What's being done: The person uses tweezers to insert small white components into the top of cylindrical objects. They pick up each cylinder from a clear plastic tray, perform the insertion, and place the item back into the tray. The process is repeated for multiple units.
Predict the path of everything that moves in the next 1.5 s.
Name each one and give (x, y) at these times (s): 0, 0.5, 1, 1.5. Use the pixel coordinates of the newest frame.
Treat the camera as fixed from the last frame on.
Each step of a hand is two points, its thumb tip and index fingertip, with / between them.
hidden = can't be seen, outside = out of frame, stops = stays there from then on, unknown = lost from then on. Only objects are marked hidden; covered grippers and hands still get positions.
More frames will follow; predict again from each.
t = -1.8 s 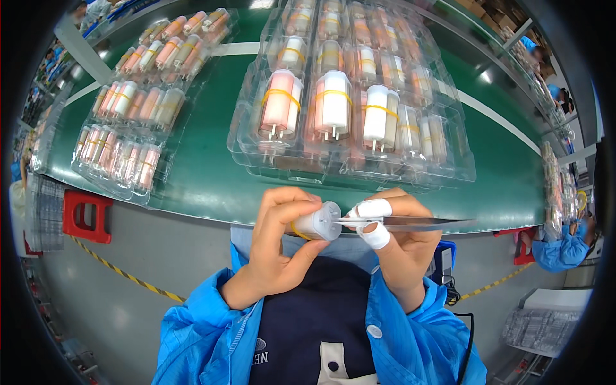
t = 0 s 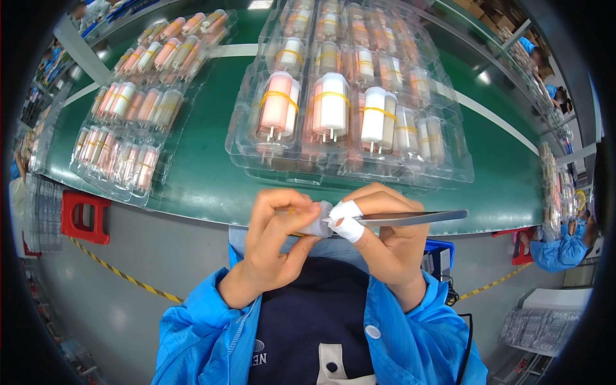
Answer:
right hand: (343, 224)/(341, 212) (351, 223)/(353, 206) (344, 221)/(345, 203) (342, 222)/(345, 206)

